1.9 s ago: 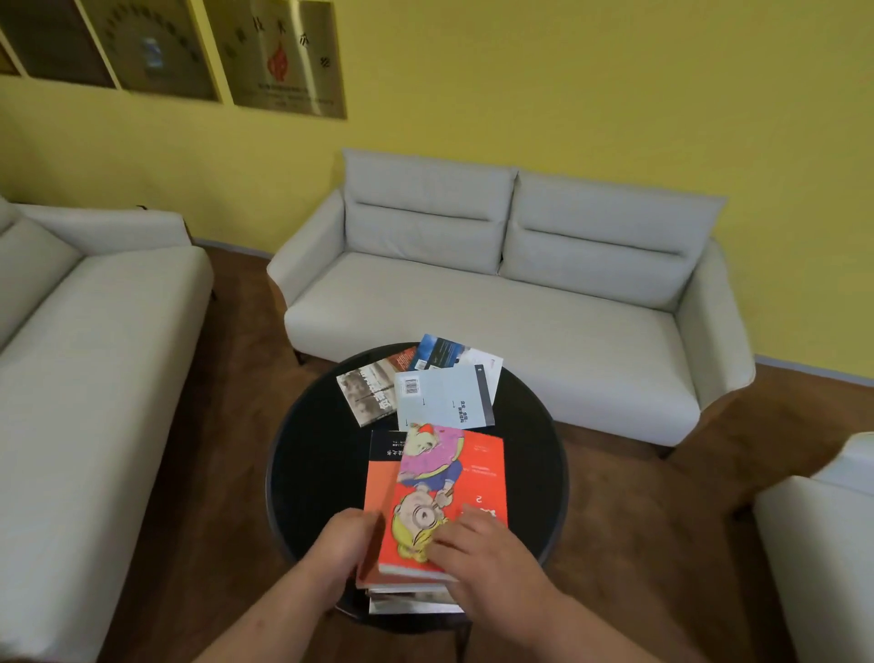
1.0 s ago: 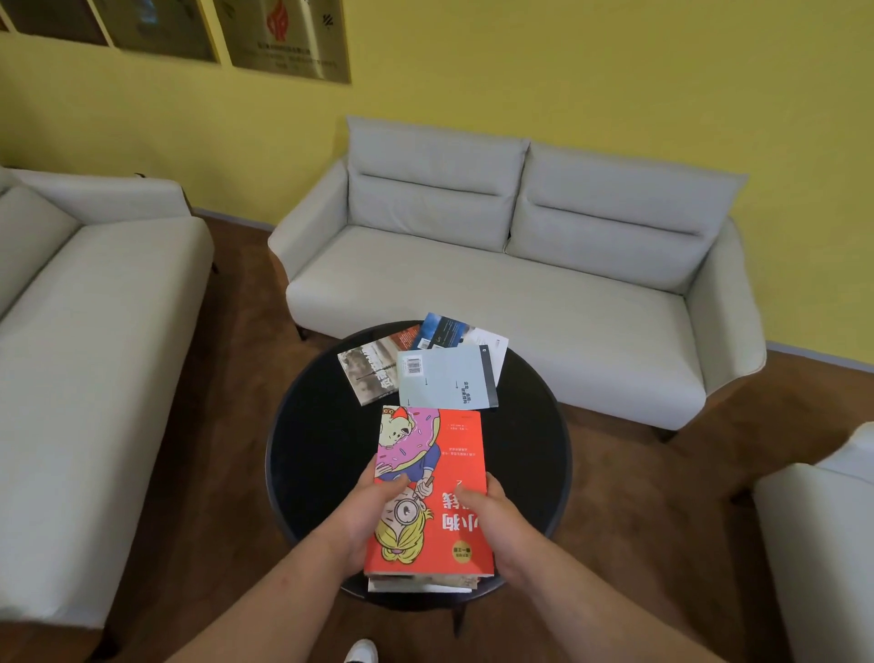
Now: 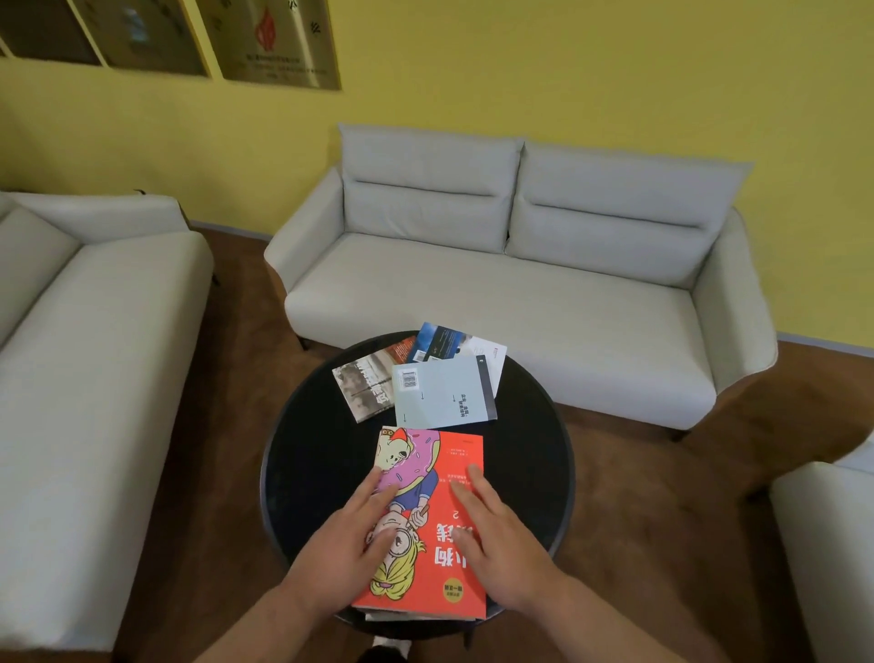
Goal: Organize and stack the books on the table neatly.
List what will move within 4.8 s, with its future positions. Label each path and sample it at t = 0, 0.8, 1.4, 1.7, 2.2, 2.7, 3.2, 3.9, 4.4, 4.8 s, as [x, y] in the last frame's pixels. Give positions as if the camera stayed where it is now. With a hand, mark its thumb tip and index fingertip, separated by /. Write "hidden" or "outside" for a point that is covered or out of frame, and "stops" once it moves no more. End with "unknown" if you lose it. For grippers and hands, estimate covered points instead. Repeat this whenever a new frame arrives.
red cartoon-cover book: [425, 521] [441, 554] stops
gray and red photo-cover book: [370, 381] [375, 365] [377, 379] [364, 385] [321, 360] [395, 518] [403, 494] [401, 462] [401, 462] [405, 575]
pale blue book with arrows: [444, 392] [441, 386] [442, 400] [452, 393] [491, 362] [552, 400] [542, 449] [490, 413] [423, 472] [425, 481]
left hand: [405, 526]/[400, 476] [371, 386]/[367, 370] [359, 380]/[351, 379] [343, 387]/[348, 384] [282, 386]/[296, 370] [335, 518]/[357, 499] [357, 521]/[355, 508] [515, 544]/[484, 451] [411, 507]/[416, 499] [401, 488]/[390, 478]
right hand: [445, 533]/[448, 475] [480, 395]/[483, 388] [480, 411]/[485, 411] [495, 397]/[491, 395] [532, 376]/[529, 367] [608, 412]/[600, 408] [608, 451]/[591, 438] [524, 366]/[528, 376] [471, 449]/[477, 442] [457, 485]/[462, 461]

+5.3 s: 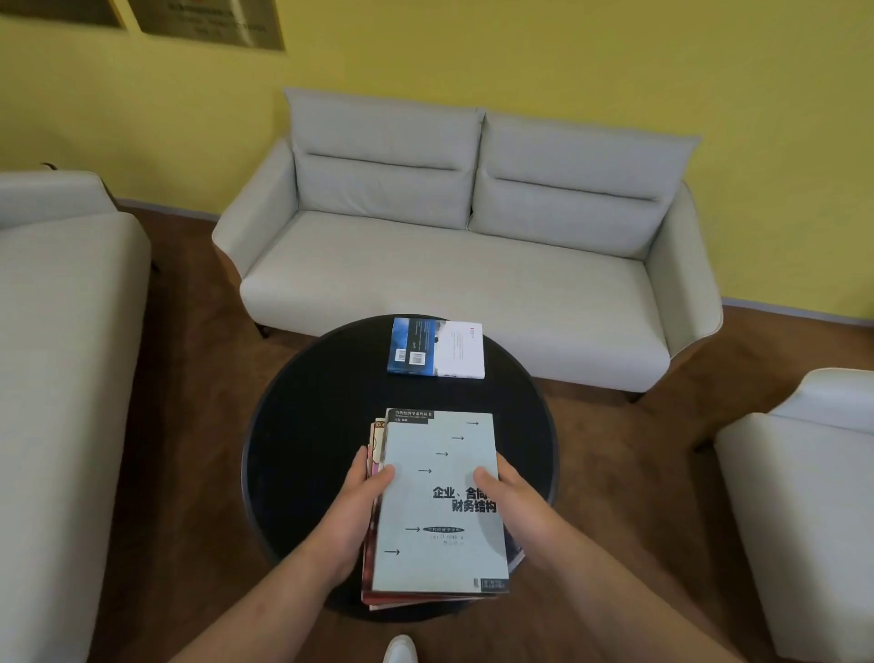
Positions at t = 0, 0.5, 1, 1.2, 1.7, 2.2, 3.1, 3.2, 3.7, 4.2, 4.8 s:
blue and white 'To Live' book: [436, 349] [436, 349] [436, 349] [436, 349] [436, 349] [437, 351] [469, 392] [492, 395] [537, 406] [518, 366] [457, 476]
left hand: [396, 469]/[391, 442] [393, 468]/[387, 442] [402, 470]/[385, 434] [443, 437]/[426, 388] [465, 420]/[435, 403] [457, 429]/[431, 422] [453, 429]/[427, 421] [455, 426]/[427, 416] [431, 420]/[423, 404] [387, 379]/[427, 387] [414, 509]/[406, 442]
right hand: [474, 471]/[469, 453] [458, 468]/[466, 443] [461, 479]/[471, 455] [466, 474]/[469, 459] [461, 397]/[460, 371] [466, 381]/[458, 356] [490, 406]/[516, 377] [509, 414]/[539, 388] [564, 405]/[565, 401] [581, 422]/[577, 391] [493, 449]/[492, 442]

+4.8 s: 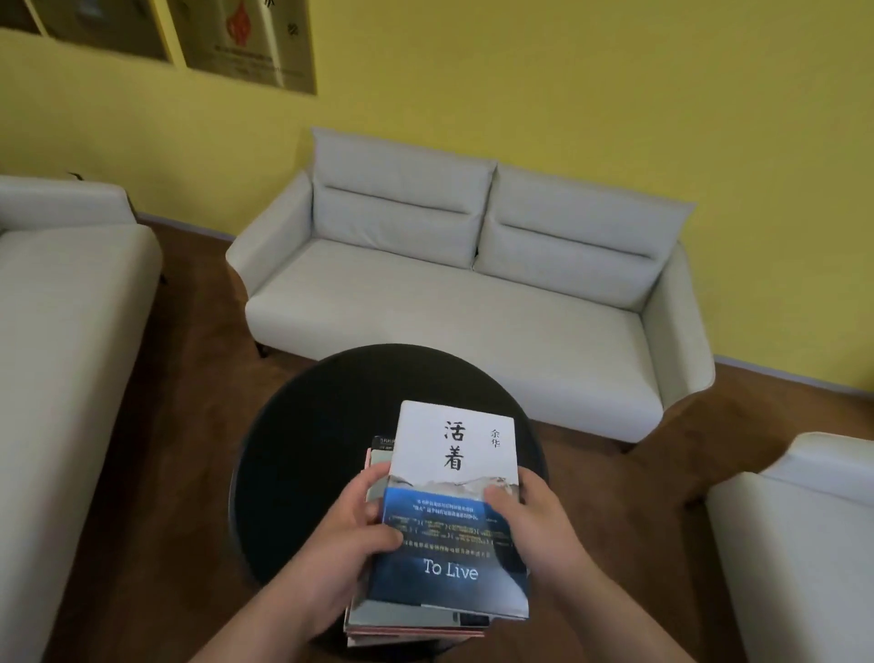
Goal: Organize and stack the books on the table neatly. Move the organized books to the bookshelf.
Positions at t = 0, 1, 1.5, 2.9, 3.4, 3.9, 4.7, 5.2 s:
blue and white 'To Live' book: [452, 506] [420, 525] [450, 520] outside outside hidden hidden hidden
stack of books with orange top cover: [403, 637] [362, 484] [381, 499] hidden hidden hidden hidden hidden
left hand: [408, 535]/[405, 467] [388, 522]/[385, 508] [409, 514]/[409, 495] outside outside unknown
right hand: [489, 481]/[488, 475] [448, 513]/[450, 517] [505, 491]/[462, 514] [367, 577]/[356, 629] outside outside unknown

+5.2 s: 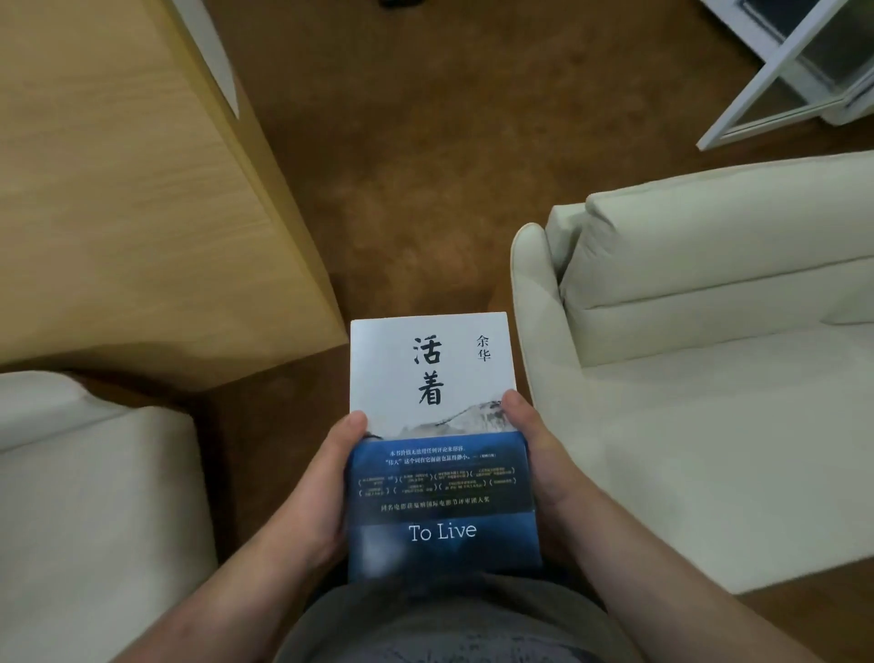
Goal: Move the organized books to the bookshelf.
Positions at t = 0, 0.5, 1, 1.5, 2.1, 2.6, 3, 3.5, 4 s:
blue and white 'To Live' book: [438, 440] [469, 252] [488, 135] [462, 44] outside outside outside outside outside
left hand: [362, 413]/[408, 430] [411, 216]/[431, 248] [442, 101]/[465, 134] [424, 11]/[446, 43] outside outside outside outside outside
right hand: [500, 395]/[459, 408] [520, 211]/[485, 240] [527, 100]/[506, 138] [497, 15]/[480, 56] outside outside outside outside outside

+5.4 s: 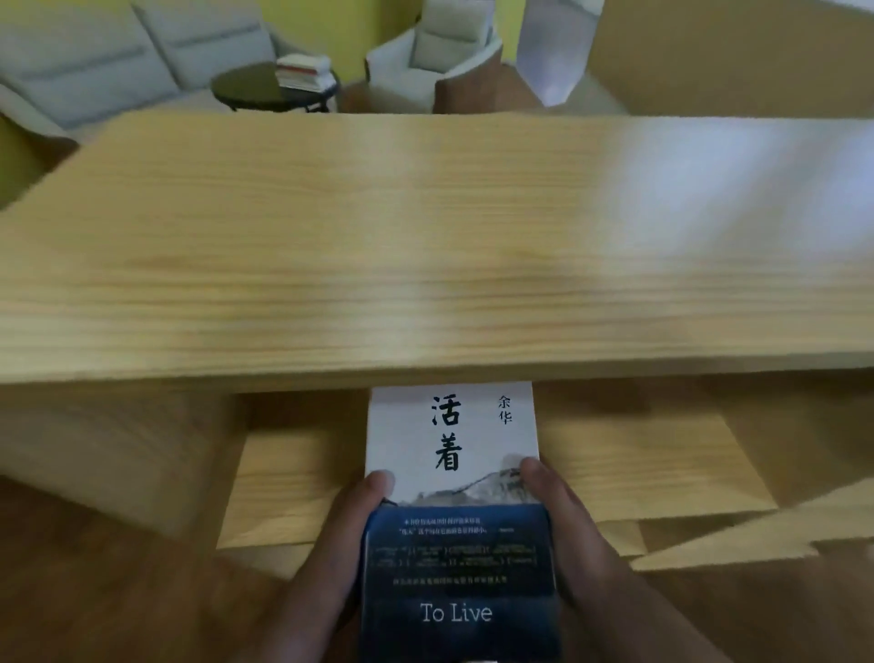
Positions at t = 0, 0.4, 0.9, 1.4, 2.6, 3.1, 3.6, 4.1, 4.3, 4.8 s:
gray and red photo-cover book: hidden hidden hidden hidden [289, 375] [293, 386] [297, 366] [300, 364] stops
pale blue book with arrows: hidden hidden hidden hidden [304, 377] [308, 385] [312, 363] [314, 360] stops
blue and white 'To Live' book: [456, 509] [414, 443] [388, 416] [390, 416] [337, 373] [331, 375] [333, 354] [333, 353] stops
stack of books with orange top cover: hidden hidden [306, 326] [289, 394] [232, 380] [232, 383] [236, 361] stops
left hand: [406, 478]/[409, 508] [346, 444]/[344, 448] [322, 455]/[311, 417] [362, 491]/[308, 429] [345, 428]/[231, 401] [334, 458]/[274, 434] [326, 439]/[266, 400] [295, 429]/[227, 395] [286, 428]/[237, 389] [278, 427]/[241, 386]
right hand: [519, 454]/[495, 447] [431, 411]/[425, 438] [416, 469]/[394, 438] [434, 412]/[441, 392] [333, 471]/[334, 398] [322, 467]/[332, 373] [321, 437]/[324, 358] [314, 443]/[334, 350] [306, 439]/[329, 348] [310, 437]/[337, 341]

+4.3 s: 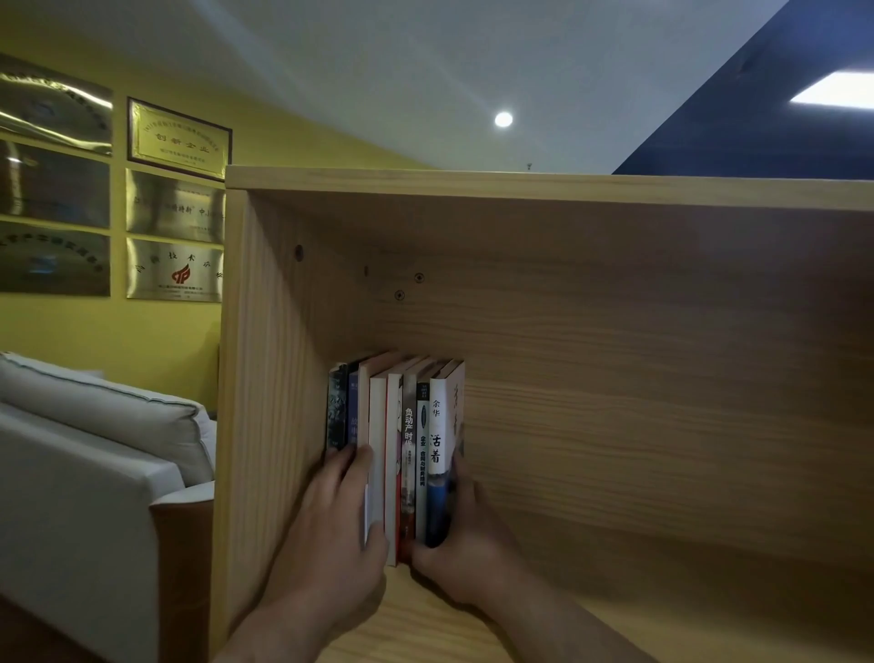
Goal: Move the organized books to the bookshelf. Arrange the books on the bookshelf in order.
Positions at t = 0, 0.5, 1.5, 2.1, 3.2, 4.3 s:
red cartoon-cover book: [392, 468] [391, 466] [418, 494] [418, 494] [418, 494] hidden
gray and red photo-cover book: [408, 468] [406, 466] [433, 494] [433, 494] [433, 494] hidden
pale blue book with arrows: [422, 468] [420, 467] [448, 495] [448, 495] [448, 495] hidden
blue and white 'To Live' book: [444, 462] [443, 462] [466, 496] [466, 496] [466, 496] hidden
stack of books with orange top cover: [356, 444] [356, 445] [381, 492] [381, 492] [381, 492] hidden
left hand: [382, 509]/[359, 430] [373, 507]/[362, 434] outside outside unknown
right hand: [395, 543]/[449, 440] [398, 546]/[457, 439] outside outside outside outside

